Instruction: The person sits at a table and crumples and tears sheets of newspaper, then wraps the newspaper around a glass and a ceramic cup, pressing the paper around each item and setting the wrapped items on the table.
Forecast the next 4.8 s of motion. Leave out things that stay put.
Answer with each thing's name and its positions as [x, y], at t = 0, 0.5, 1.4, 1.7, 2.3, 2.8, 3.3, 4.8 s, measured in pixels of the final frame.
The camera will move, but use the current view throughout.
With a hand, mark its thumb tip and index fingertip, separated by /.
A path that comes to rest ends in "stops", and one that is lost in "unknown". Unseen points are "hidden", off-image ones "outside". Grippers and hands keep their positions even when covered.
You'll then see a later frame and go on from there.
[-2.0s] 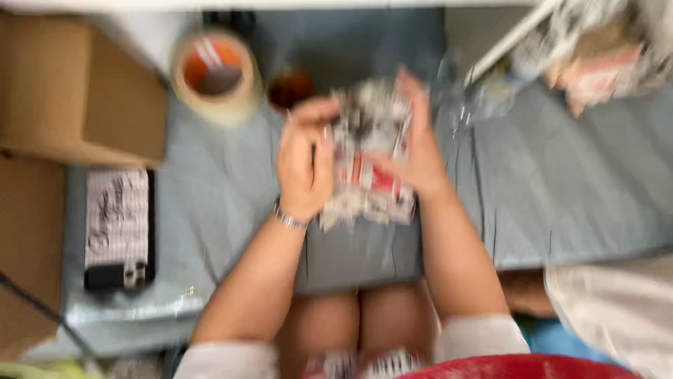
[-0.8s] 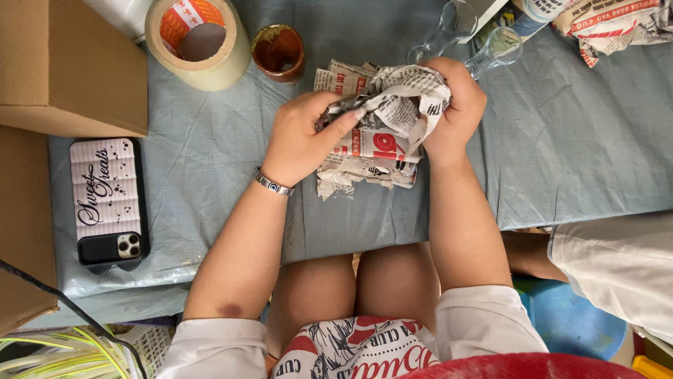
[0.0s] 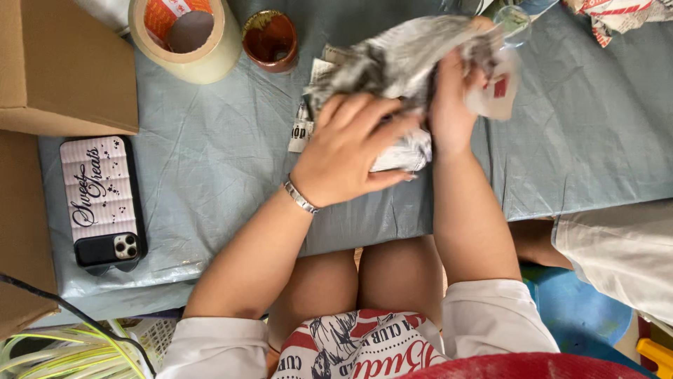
crumpled black-and-white newspaper sheet: [400, 82] [348, 62] [356, 89] [387, 68] [336, 87] [347, 31] [361, 60] [347, 182]
white ceramic cup: hidden hidden hidden hidden hidden [382, 101] [500, 87] [495, 79]
left hand: [404, 179]/[410, 116] [350, 129]/[382, 93] [340, 107]/[338, 91] [323, 117]/[325, 102] [344, 119]/[344, 99] [351, 116]/[338, 46] [374, 160]/[363, 76] [329, 270]/[333, 222]
right hand: [447, 50]/[463, 29] [404, 77]/[420, 59] [379, 158]/[378, 70] [387, 125]/[414, 58] [383, 109]/[397, 84] [374, 132]/[384, 68] [463, 105]/[510, 74] [446, 244]/[450, 231]

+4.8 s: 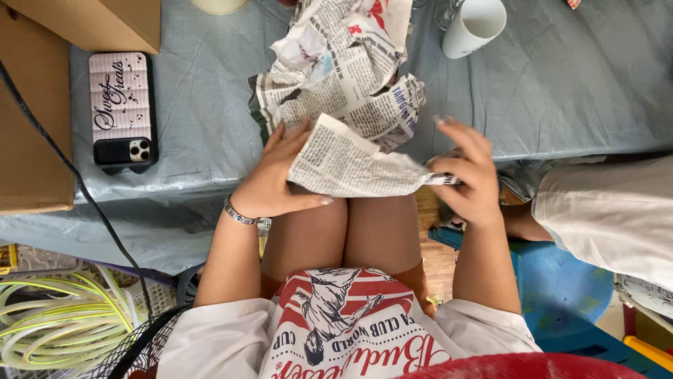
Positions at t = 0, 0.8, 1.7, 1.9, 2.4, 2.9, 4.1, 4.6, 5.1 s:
crumpled black-and-white newspaper sheet: [342, 116] [334, 99] [338, 102] [342, 101] [345, 87] [346, 85] [355, 83] [364, 100] [354, 117]
left hand: [321, 197]/[328, 154] [282, 130]/[290, 134] [291, 133]/[294, 122] [290, 132]/[292, 119] [298, 126]/[300, 129] [295, 112]/[299, 109] [315, 127]/[322, 119] [307, 166]/[319, 166] [307, 174]/[334, 177]
right hand: [429, 180]/[434, 167] [410, 138]/[425, 116] [392, 124]/[398, 116] [402, 108]/[402, 105] [398, 132]/[418, 108] [353, 149]/[360, 100] [350, 154]/[360, 108] [372, 161]/[357, 138] [371, 191]/[380, 150]

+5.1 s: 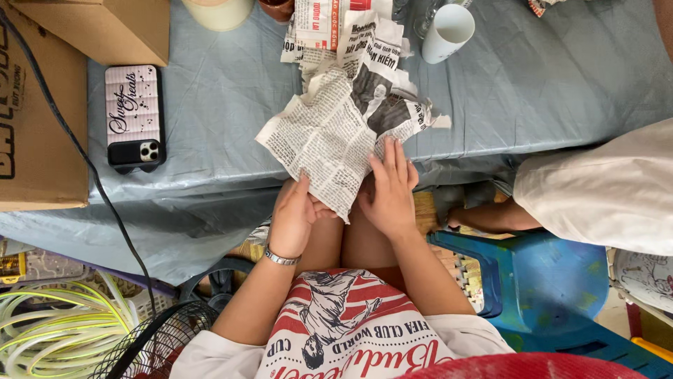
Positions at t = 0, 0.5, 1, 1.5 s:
crumpled black-and-white newspaper sheet: [345, 124] [352, 126] [335, 142] [324, 119]
left hand: [303, 177]/[329, 179] [313, 185]/[330, 182] [342, 199]/[348, 176] [363, 173]/[354, 141]
right hand: [364, 193]/[370, 153] [390, 179]/[374, 151] [391, 192]/[369, 170] [425, 136]/[403, 133]

